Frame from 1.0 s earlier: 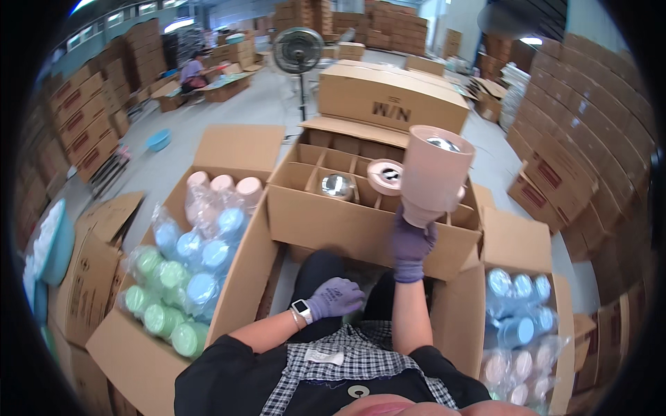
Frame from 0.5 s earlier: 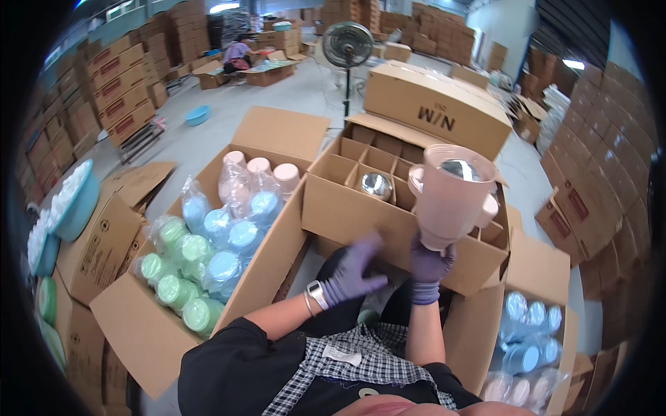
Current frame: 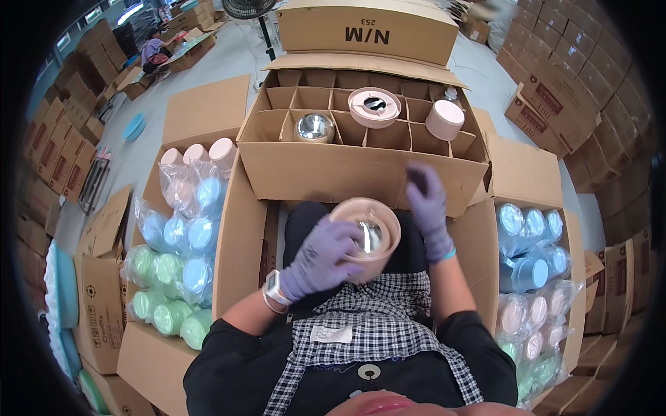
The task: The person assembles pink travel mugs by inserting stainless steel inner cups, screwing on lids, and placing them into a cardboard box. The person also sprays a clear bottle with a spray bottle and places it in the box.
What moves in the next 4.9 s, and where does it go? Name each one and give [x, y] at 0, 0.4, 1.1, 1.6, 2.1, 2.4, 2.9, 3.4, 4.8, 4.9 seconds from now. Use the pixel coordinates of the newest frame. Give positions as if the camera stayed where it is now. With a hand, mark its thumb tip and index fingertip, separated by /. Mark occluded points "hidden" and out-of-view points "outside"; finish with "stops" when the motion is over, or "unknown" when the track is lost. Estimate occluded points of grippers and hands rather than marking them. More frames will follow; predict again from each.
pink thermos body with silver liner: [366, 241] [366, 256] [365, 265] [363, 268] [362, 259] [362, 266] [359, 261] [365, 280] [371, 274] [362, 274]
pink ring-shaped base lid: [375, 106] [373, 106] [371, 230] [366, 231] [367, 227] [369, 236] [367, 232] [363, 242] [395, 251] [383, 251]
left hand: [359, 269]/[348, 256] [366, 264]/[358, 230] [357, 267]/[364, 233] [361, 265]/[359, 232] [337, 201]/[351, 204] [343, 226]/[356, 234] [348, 209]/[345, 192] [370, 245]/[370, 236] [371, 306]/[359, 244] [357, 292]/[355, 238]
right hand: [404, 187]/[404, 167] [381, 120]/[382, 107] [386, 257]/[382, 239] [389, 239]/[376, 235] [385, 236]/[383, 220] [381, 256]/[378, 251] [381, 269]/[378, 240] [384, 293]/[363, 244] [394, 244]/[402, 246] [396, 255]/[393, 251]

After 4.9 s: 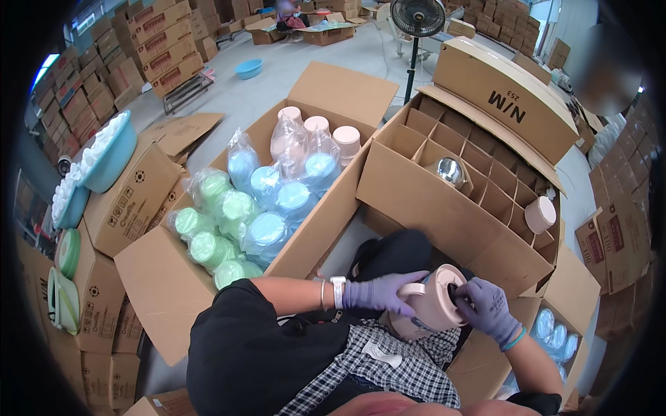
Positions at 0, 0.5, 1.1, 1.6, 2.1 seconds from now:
pink thermos body with silver liner: [421, 307] [428, 310] [396, 257] [408, 201] [426, 290]
pink cup-shaped cap: [539, 214] [539, 214] [536, 209] [472, 232] [466, 242]
left hand: [409, 320]/[429, 274] [417, 328]/[435, 282] [361, 253]/[373, 267] [364, 221]/[394, 222] [399, 277]/[424, 281]
right hand: [458, 304]/[457, 300] [451, 296]/[459, 291] [528, 214]/[544, 194] [451, 245]/[484, 224] [474, 248]/[470, 242]

